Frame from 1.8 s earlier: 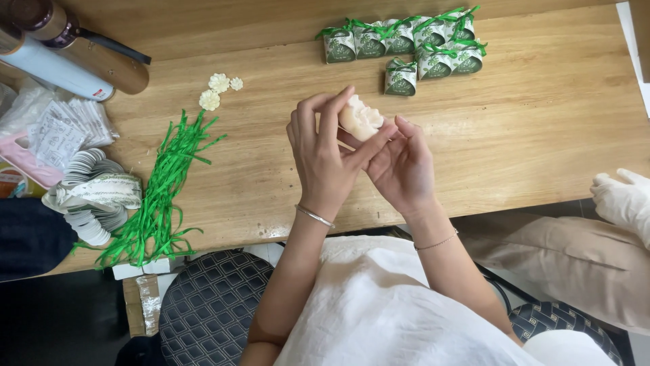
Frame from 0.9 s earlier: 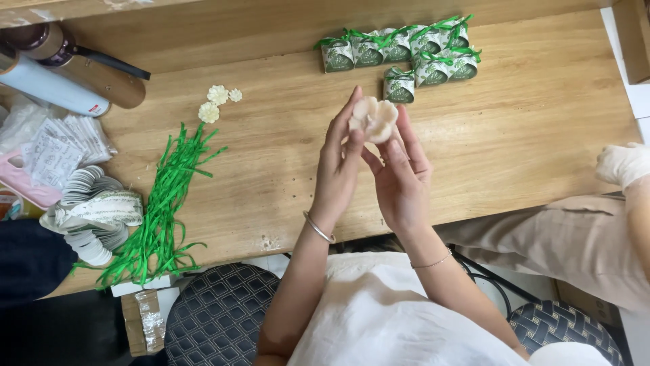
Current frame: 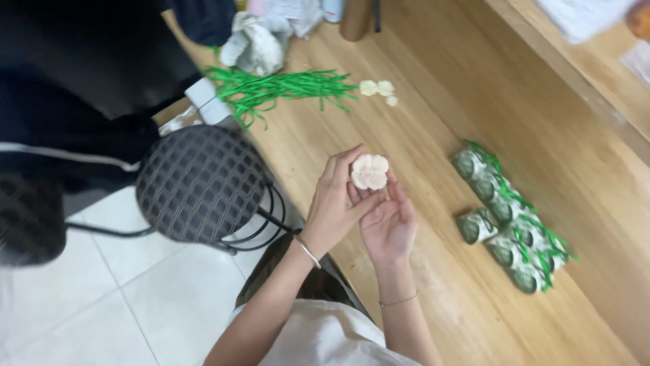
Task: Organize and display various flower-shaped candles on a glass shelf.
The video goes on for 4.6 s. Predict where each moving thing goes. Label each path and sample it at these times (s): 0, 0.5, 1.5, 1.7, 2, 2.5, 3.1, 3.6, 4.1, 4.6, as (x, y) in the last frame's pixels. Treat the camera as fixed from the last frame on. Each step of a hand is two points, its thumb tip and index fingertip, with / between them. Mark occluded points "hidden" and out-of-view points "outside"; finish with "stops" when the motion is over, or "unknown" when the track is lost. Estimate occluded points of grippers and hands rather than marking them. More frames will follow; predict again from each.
pale peach flower-shaped candle: (370, 172) (211, 177) outside outside outside outside outside hidden hidden hidden
left hand: (380, 197)/(361, 145) (230, 193)/(177, 164) outside outside outside outside outside unknown
right hand: (400, 186)/(383, 159) (255, 170)/(227, 148) outside outside outside outside outside unknown

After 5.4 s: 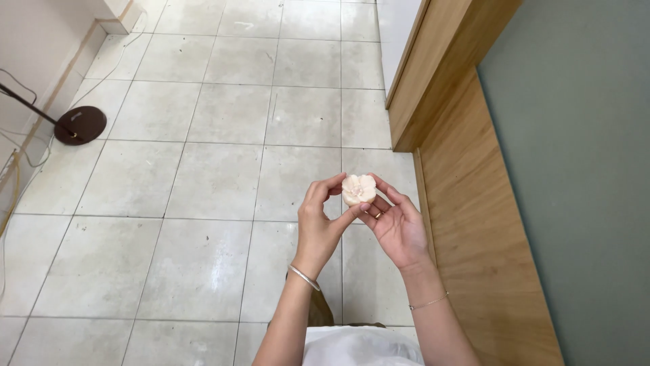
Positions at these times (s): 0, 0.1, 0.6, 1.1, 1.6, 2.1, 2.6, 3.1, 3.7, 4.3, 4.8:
pale peach flower-shaped candle: (359, 189) (355, 153) outside outside outside outside outside outside outside outside outside
left hand: (367, 205)/(345, 173) (361, 169)/(342, 141) (344, 13)/outside outside outside outside outside outside outside outside outside
right hand: (393, 189)/(370, 176) (387, 156)/(366, 146) (365, 9)/(355, 4) outside outside outside outside outside outside stops

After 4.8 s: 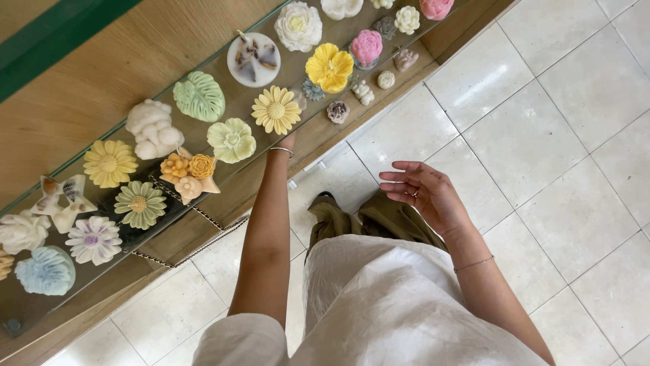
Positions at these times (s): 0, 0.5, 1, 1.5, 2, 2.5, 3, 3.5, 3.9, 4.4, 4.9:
left hand: (300, 112)/(285, 105) (399, 135)/(385, 119) (613, 122)/(609, 101) outside outside outside outside outside outside outside outside
right hand: (414, 166)/(394, 165) (469, 163)/(447, 156) outside outside outside outside outside outside outside outside outside

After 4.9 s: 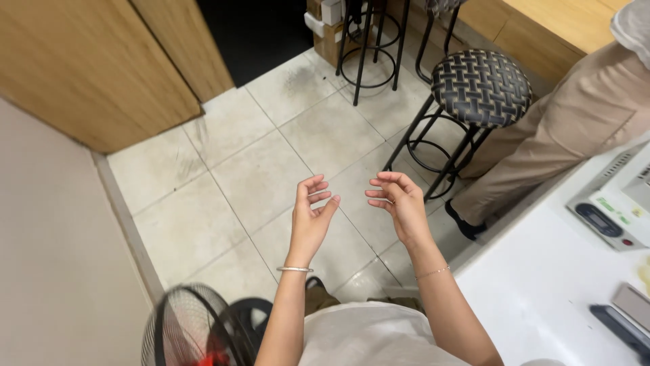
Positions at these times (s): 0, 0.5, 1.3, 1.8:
left hand: (338, 198)/(322, 178) (327, 90)/(316, 76) outside outside
right hand: (386, 182)/(380, 176) (372, 79)/(367, 77) outside outside

